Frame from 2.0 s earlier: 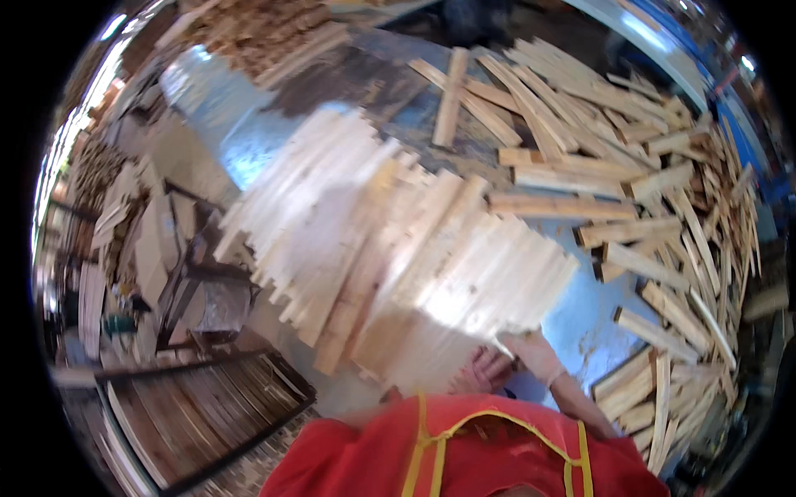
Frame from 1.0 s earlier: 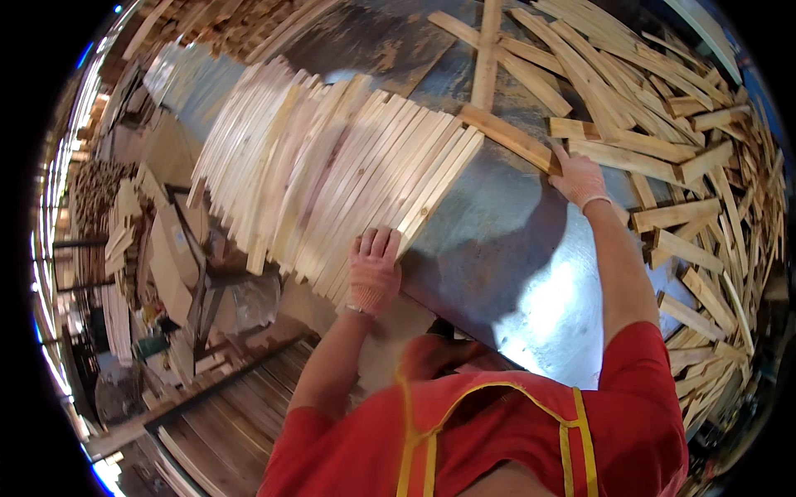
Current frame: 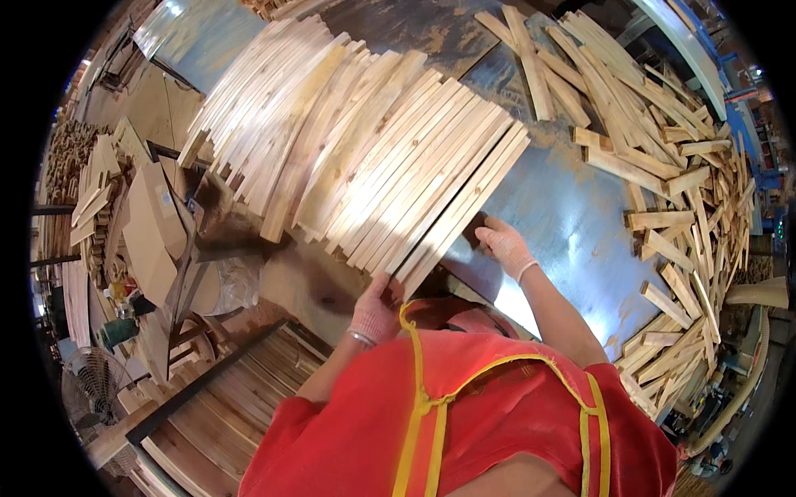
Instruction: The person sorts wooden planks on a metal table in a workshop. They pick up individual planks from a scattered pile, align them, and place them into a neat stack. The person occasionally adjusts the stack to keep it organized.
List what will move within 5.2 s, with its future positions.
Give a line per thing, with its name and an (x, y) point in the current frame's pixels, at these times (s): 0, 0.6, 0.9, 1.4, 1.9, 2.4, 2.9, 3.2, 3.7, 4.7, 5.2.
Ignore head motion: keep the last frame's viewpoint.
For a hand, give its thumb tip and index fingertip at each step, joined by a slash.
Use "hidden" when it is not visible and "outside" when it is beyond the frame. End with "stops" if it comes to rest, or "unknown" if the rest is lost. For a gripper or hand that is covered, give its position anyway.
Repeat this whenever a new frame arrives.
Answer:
brown wooden plank: (468, 214) (479, 195) (479, 195) (479, 195) (479, 195) (479, 195) (479, 195) (479, 195) hidden hidden hidden
pair of pale wooden planks: (445, 193) (452, 196) (501, 141) (431, 133) (453, 166) (444, 170) (413, 165) hidden hidden hidden hidden
yellowish wooden plank: (300, 137) (300, 137) (300, 137) (300, 137) (312, 119) (350, 123) (399, 143) hidden hidden hidden hidden
light wooden plank: (668, 306) (668, 306) (668, 306) (668, 306) (668, 306) (668, 306) (668, 306) (668, 306) (627, 270) (539, 263) (509, 224)
left hand: (388, 278)/(392, 284) (408, 261)/(402, 246) (440, 234)/(431, 206) (382, 201)/(377, 183) (300, 173)/(292, 165) (340, 200)/(325, 162) (383, 221)/(375, 186) (383, 222)/(364, 179) (488, 296)/(507, 254) (427, 252)/(435, 222) (426, 262)/(431, 224)
right hand: (479, 230)/(480, 222) (482, 202)/(477, 192) (461, 171)/(468, 165) (392, 159)/(415, 142) (420, 180)/(442, 157) (414, 180)/(441, 161) (381, 208)/(412, 199) (413, 248)/(412, 223) (595, 262)/(601, 248) (561, 259)/(548, 257) (497, 241)/(498, 228)

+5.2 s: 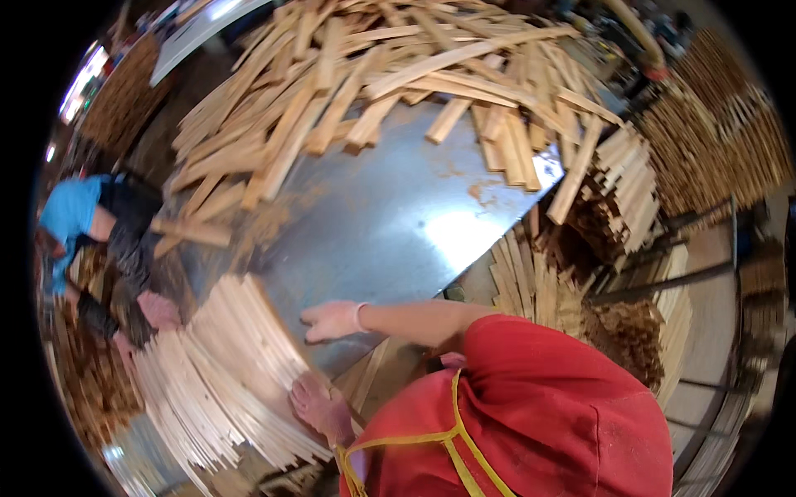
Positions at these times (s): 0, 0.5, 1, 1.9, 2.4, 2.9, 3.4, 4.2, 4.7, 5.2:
light wooden plank: (575, 170) (589, 155) (394, 176) (294, 337) (294, 337) (294, 337) hidden hidden hidden hidden
pale wooden plank: hidden hidden (323, 142) (323, 142) (307, 165) (297, 252) (299, 338) hidden hidden hidden
golden wooden plank: hidden hidden hidden (356, 121) (348, 163) (386, 179) (347, 245) (330, 265) (304, 326) hidden
long pale wooden plank: hidden hidden hidden hidden hidden (446, 92) (446, 92) (430, 162) (315, 301) (307, 324)
left hand: (332, 387)/(298, 376) (415, 302)/(397, 273) (426, 242)/(412, 240) (324, 305)/(290, 293) (324, 249)/(298, 245) (359, 334)/(337, 326) (362, 339)/(325, 331) (369, 298)/(354, 291) (356, 370)/(322, 368) (371, 331)/(339, 315)
right hand: (312, 335)/(313, 318) (560, 191)/(577, 193) (449, 258)/(433, 235) (407, 147)/(402, 126) (373, 133)/(353, 124) (413, 174)/(413, 194) (383, 244)/(374, 234) (424, 153)/(424, 134) (338, 326)/(341, 323) (447, 191)/(447, 166)

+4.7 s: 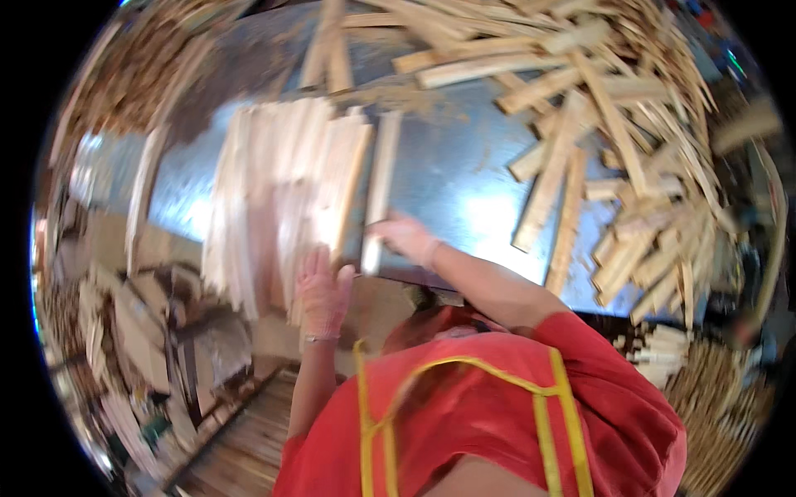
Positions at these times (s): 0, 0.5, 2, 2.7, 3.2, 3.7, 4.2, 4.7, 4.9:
long pale wooden plank: (381, 193) (353, 200) hidden hidden hidden hidden hidden hidden hidden
brown wooden plank: (566, 221) (574, 232) (406, 199) (399, 183) hidden hidden hidden hidden hidden
tan wooden plank: (547, 176) (547, 176) (391, 192) (387, 177) hidden hidden hidden hidden hidden
light wooden plank: hidden (560, 146) (560, 146) (560, 146) (591, 177) (449, 211) (385, 216) hidden hidden
knotty wooden plank: hidden hidden hidden (665, 174) (616, 207) (456, 225) (395, 224) hidden hidden
left hand: (348, 271)/(325, 243) (392, 258)/(384, 222) (400, 301)/(385, 262) (502, 205)/(503, 168) (554, 256)/(550, 241) (423, 321)/(415, 295) (443, 293)/(442, 256) (578, 205)/(587, 177) (588, 232)/(590, 207)
right hand: (374, 229)/(377, 227) (555, 231)/(575, 216) (396, 255)/(411, 235) (629, 171)/(641, 173) (600, 231)/(594, 213) (436, 255)/(445, 239) (541, 191)/(542, 185) (643, 220)/(647, 232) (645, 220)/(644, 218)

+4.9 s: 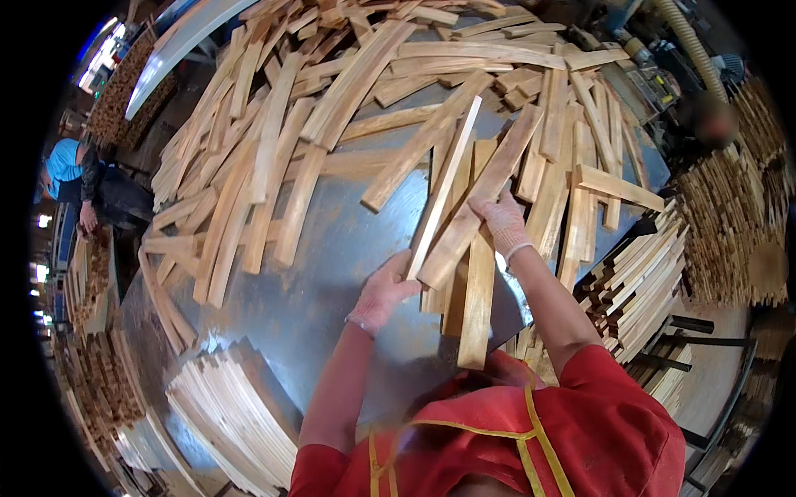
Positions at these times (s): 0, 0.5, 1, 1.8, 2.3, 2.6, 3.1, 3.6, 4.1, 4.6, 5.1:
pale wooden plank: (445, 186) (317, 369) (268, 401) (270, 422) hidden hidden hidden hidden hidden hidden hidden
reddish wooden plank: (481, 196) (315, 309) (319, 338) (281, 417) (281, 417) hidden hidden hidden hidden hidden hidden
golden wooden plank: (478, 261) (478, 261) (478, 261) (351, 309) (308, 354) (282, 401) (289, 407) hidden hidden hidden hidden
tan wooden plank: hidden (456, 242) (456, 242) (456, 242) (460, 244) (455, 286) (314, 383) (286, 406) hidden hidden hidden
tan wooden plank: hidden (427, 250) (427, 250) (427, 250) (427, 250) (427, 250) (427, 250) (427, 250) (422, 296) (321, 371) (281, 403)
long tan wooden plank: hidden hidden hidden hidden hidden (544, 213) (544, 213) (545, 204) (486, 256) (329, 363) (292, 398)
left hand: (414, 288)/(404, 253) (357, 421)/(355, 385) (327, 453)/(310, 448) (405, 379)/(377, 362) (350, 411)/(336, 393) (318, 440)/(290, 432) (335, 423)/(323, 411) (408, 364)/(380, 333) (421, 404)/(419, 372) (383, 451)/(354, 434) (367, 420)/(337, 405)
right hand: (472, 197)/(480, 184) (345, 342)/(337, 314) (339, 354)/(333, 322) (370, 288)/(376, 253) (436, 242)/(468, 211) (454, 273)/(464, 254) (373, 363)/(375, 334) (528, 217)/(551, 188) (445, 336)/(455, 296) (346, 404)/(353, 370) (419, 281)/(421, 264)

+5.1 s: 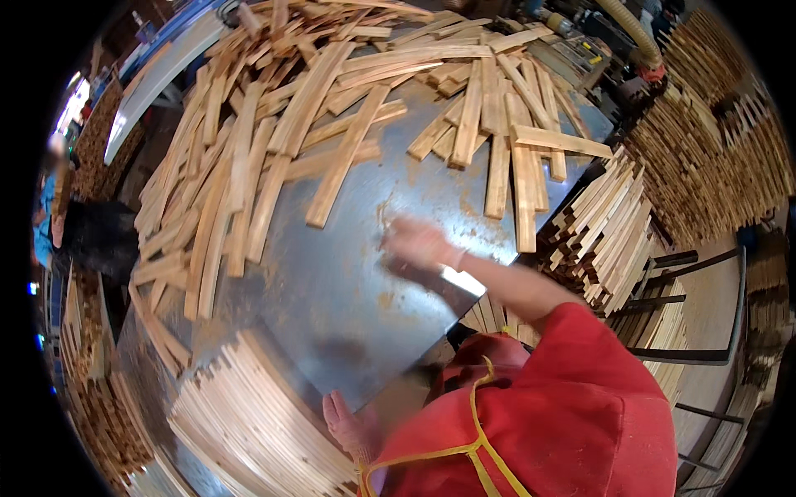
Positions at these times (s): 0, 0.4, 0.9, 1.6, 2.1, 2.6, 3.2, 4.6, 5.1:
wide orange-brown wooden plank: (348, 155) (348, 155) (344, 176) (270, 399) (267, 368) (633, 219) hidden hidden hidden
brown-tipped wooden plank: (524, 180) (524, 180) (529, 183) (342, 343) hidden hidden hidden hidden hidden
light wooden plank: (267, 205) (267, 205) (267, 205) (267, 205) (267, 205) (267, 205) (267, 205) (324, 281) (300, 386)
brown wooden plank: hidden hidden hidden hidden (534, 154) (534, 154) (529, 149) (373, 263) (311, 382)
left hand: (365, 406)/(332, 392) (348, 255)/(331, 224) (359, 253)/(371, 249) (352, 442)/(353, 422) (368, 428)/(363, 410) (395, 355)/(382, 335) (313, 216)/(289, 203) (371, 359)/(374, 352) (357, 388)/(323, 382)
right hand: (388, 248)/(388, 237) (564, 144)/(559, 126) (518, 151)/(528, 121) (328, 333)/(321, 317) (326, 419)/(309, 404) (603, 251)/(610, 246) (542, 134)/(542, 119) (379, 295)/(373, 287) (331, 391)/(324, 385)

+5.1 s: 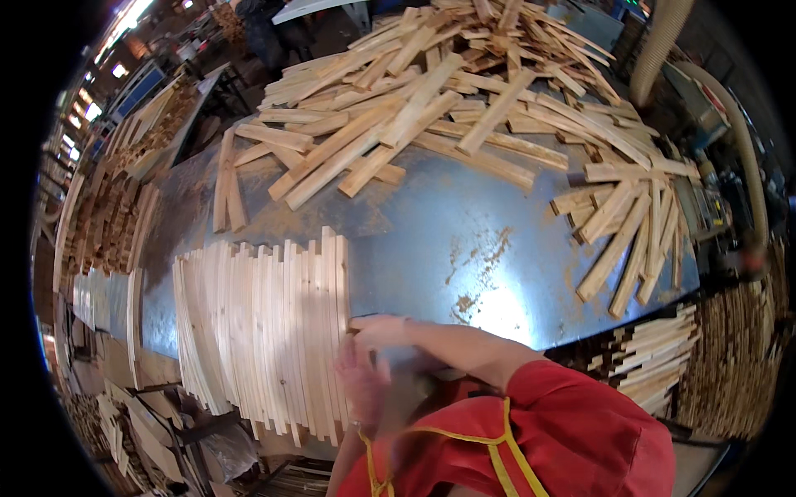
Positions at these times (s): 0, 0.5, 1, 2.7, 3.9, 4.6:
long light wooden plank: (510, 142) (498, 145) (507, 197) (446, 220) (339, 332) (339, 332)
short light wooden plank: (628, 173) hidden hidden (615, 168) (577, 138) (577, 138)
left hand: (382, 360)/(359, 336) (404, 339)/(381, 316) (410, 337)/(385, 317) (479, 266)/(451, 235) (402, 374)/(381, 346) (471, 297)/(450, 270)
right hand: (354, 348)/(349, 338) (539, 151)/(545, 132) (534, 231)/(529, 222) (580, 179)/(586, 174) (405, 258)/(412, 241) (540, 181)/(542, 162)

